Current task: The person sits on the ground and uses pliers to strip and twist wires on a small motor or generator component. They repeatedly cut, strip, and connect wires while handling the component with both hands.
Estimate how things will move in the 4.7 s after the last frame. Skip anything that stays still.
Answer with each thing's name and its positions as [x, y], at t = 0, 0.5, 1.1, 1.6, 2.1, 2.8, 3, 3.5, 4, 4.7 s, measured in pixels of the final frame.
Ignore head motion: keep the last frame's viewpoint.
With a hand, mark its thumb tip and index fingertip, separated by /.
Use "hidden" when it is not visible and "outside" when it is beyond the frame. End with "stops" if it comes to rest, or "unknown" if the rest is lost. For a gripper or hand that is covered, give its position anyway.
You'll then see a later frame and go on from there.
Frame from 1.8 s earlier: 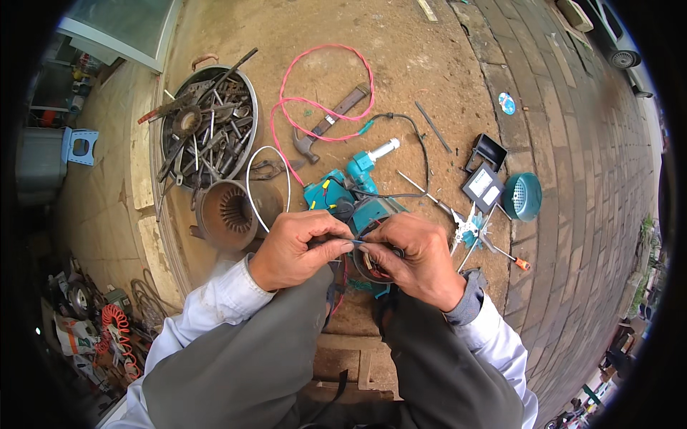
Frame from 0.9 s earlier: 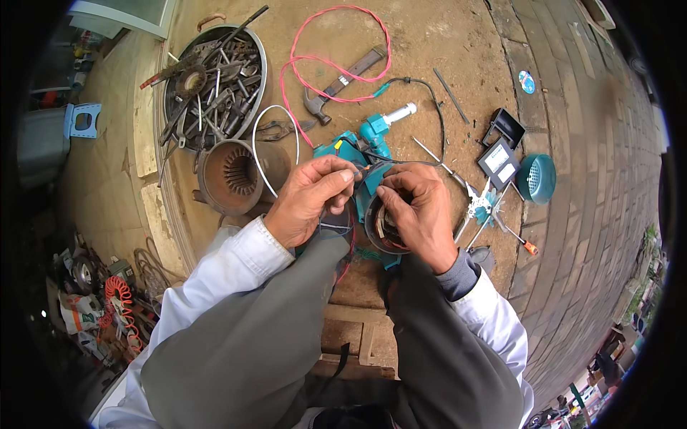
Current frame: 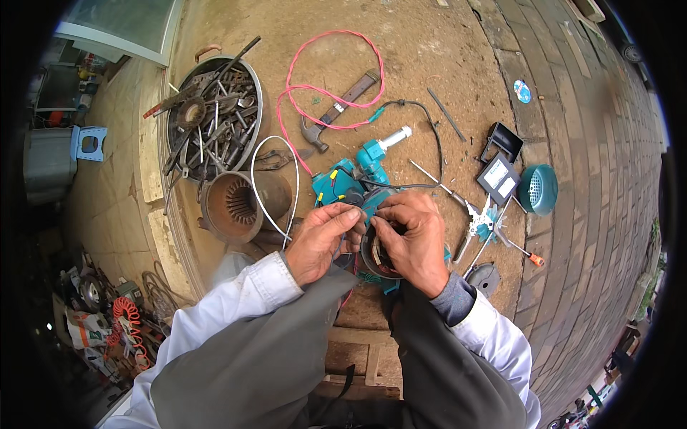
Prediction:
left hand: [352, 212]/[360, 216] [354, 213]/[362, 219] [365, 219]/[366, 206] [364, 220]/[363, 216] [368, 228]/[368, 214] [356, 218]/[365, 218] [359, 226]/[363, 222] stops

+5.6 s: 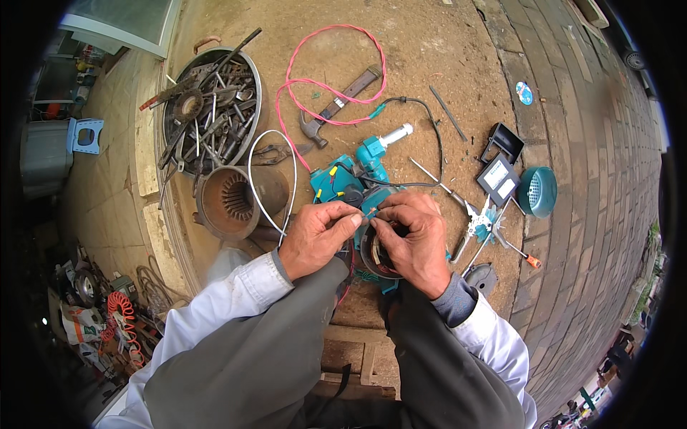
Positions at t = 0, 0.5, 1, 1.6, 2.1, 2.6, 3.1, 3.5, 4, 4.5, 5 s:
left hand: [358, 220]/[362, 222] [358, 221]/[361, 222] [352, 216]/[357, 215] [357, 219]/[361, 218] [356, 218]/[359, 214] [367, 222]/[371, 205] [372, 215]/[374, 206] [372, 211]/[375, 206] [370, 210]/[373, 210] [370, 212]/[373, 207] [349, 208]/[358, 210]

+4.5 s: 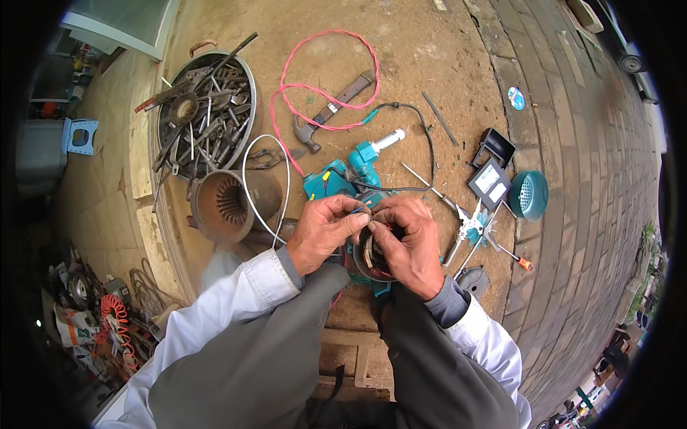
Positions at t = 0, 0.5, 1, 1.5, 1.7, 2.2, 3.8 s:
left hand: [363, 216]/[365, 211] [342, 212]/[351, 214] [349, 219]/[354, 220] [354, 220]/[354, 221] [349, 215]/[349, 219] [355, 225]/[349, 231] [357, 228]/[352, 232]

